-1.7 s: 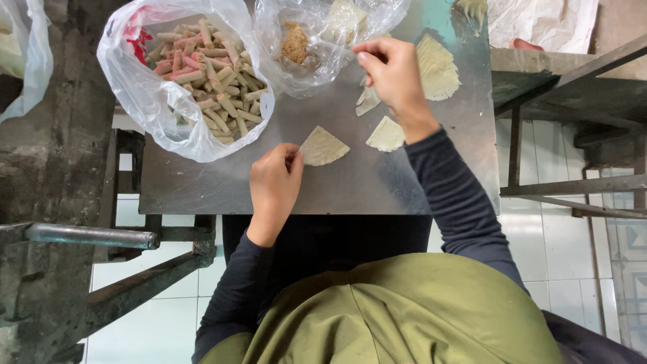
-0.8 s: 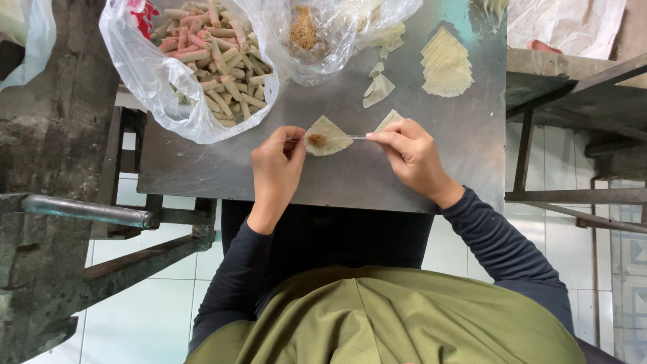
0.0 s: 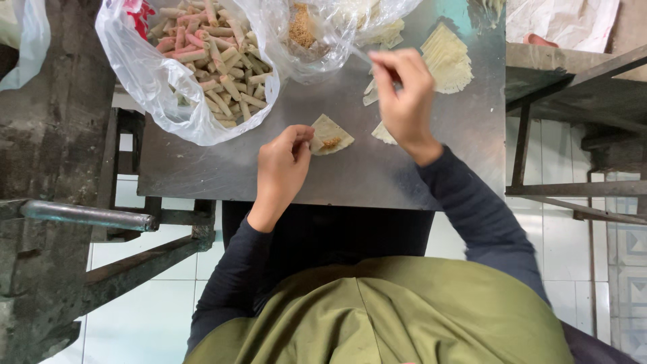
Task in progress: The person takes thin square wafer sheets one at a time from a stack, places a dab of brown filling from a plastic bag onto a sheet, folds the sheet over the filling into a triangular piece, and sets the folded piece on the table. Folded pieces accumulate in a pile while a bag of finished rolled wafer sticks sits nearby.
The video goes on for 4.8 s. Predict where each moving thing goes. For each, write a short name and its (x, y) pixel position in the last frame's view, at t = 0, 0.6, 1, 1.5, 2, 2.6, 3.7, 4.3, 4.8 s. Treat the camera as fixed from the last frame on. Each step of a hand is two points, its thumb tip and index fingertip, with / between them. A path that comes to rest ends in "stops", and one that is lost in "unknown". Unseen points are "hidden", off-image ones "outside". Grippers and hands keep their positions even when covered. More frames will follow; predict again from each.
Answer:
small metal spoon: (349, 47) (316, 41) stops
triangular wafer sheet: (330, 136) (331, 136) (324, 133) (324, 131) (325, 134) (322, 128) (325, 118) (335, 103) hidden
left hand: (304, 142)/(308, 130) (318, 146)/(315, 137) (318, 155)/(320, 147) (312, 145)/(317, 143) (315, 133)/(314, 131) (321, 128)/(315, 123) (314, 105)/(308, 99) (331, 107)/(320, 112) (309, 105)/(309, 103)
right hand: (379, 65)/(375, 56) (348, 145)/(358, 136) (337, 150)/(338, 138) (330, 155)/(328, 143) (332, 129)/(332, 123) (328, 130)/(337, 124) (330, 107)/(334, 97) (378, 133)/(383, 132) (392, 136)/(393, 134)

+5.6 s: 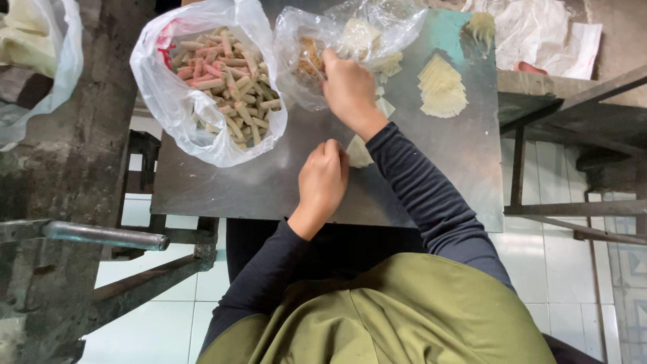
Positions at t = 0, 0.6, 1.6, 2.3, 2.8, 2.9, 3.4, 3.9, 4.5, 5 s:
small metal spoon: (319, 69) (318, 68) (374, 156) (379, 162) (342, 71) (322, 70) stops
left hand: (343, 154)/(339, 153) (335, 157)/(331, 152) (331, 156)/(324, 143) (333, 155)/(327, 142) (336, 161)/(337, 144) (340, 161)/(341, 144) (348, 160)/(342, 153) (345, 171)/(347, 163) (345, 155)/(343, 152) (339, 157)/(338, 154)
right hand: (320, 77)/(326, 65) (324, 64)/(321, 61) (398, 161)/(390, 157) (420, 178)/(403, 168) (359, 77)/(359, 73) (343, 71)/(348, 57) (372, 162)/(380, 157) (361, 165)/(359, 152) (356, 153)/(354, 149) (358, 162)/(363, 153)

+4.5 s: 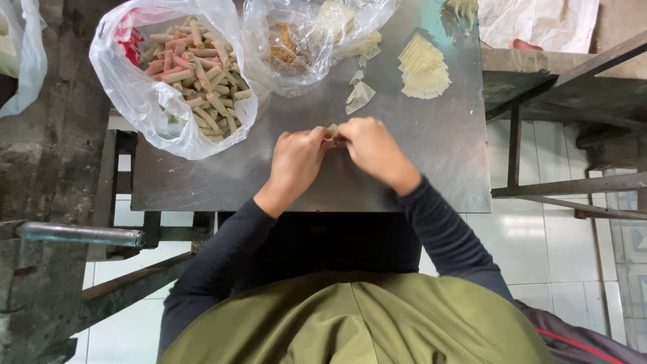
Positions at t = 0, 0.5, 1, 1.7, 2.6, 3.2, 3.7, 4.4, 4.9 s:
triangular wafer sheet: (334, 136) (334, 138) (333, 137) (335, 129) (268, 47) hidden hidden hidden hidden
triangular wafer sheet: hidden hidden hidden hidden (421, 81) (423, 72) (459, 60) (349, 127) (342, 132)
larger torn wafer scrap: (360, 97) (360, 97) (360, 97) (360, 97) (360, 97) (360, 97) (360, 97) (361, 94) (370, 59)
left hand: (328, 143)/(326, 140) (323, 146)/(322, 143) (330, 145)/(326, 144) (324, 131)/(320, 131) (255, 62)/(257, 66) (400, 85)/(405, 79) (417, 76)/(417, 71) (328, 131)/(325, 119) (356, 73)/(344, 56)
right hand: (340, 140)/(338, 136) (342, 150)/(347, 140) (341, 143)/(345, 135) (341, 127)/(344, 123) (428, 71)/(432, 67) (410, 81)/(411, 75) (461, 32)/(461, 33) (363, 72)/(364, 62) (372, 72)/(378, 66)

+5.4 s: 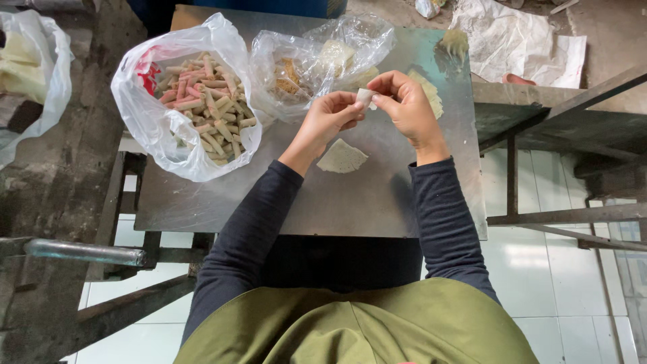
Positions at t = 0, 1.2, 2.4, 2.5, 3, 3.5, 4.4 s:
larger torn wafer scrap: (365, 97) (366, 108) (371, 109) stops
small torn wafer scrap: hidden hidden (341, 137) (343, 139) (344, 150) stops
left hand: (360, 101)/(364, 100) (352, 101)/(353, 100) (330, 127)/(336, 127) (333, 134)/(335, 129) (336, 151)/(333, 142) (333, 158)/(329, 147) (334, 159)/(331, 147)
right hand: (373, 94)/(370, 84) (364, 79)/(365, 82) (355, 133)/(348, 126) (354, 136)/(349, 128) (353, 148)/(352, 148) (349, 150)/(351, 147) (355, 157)/(357, 150)

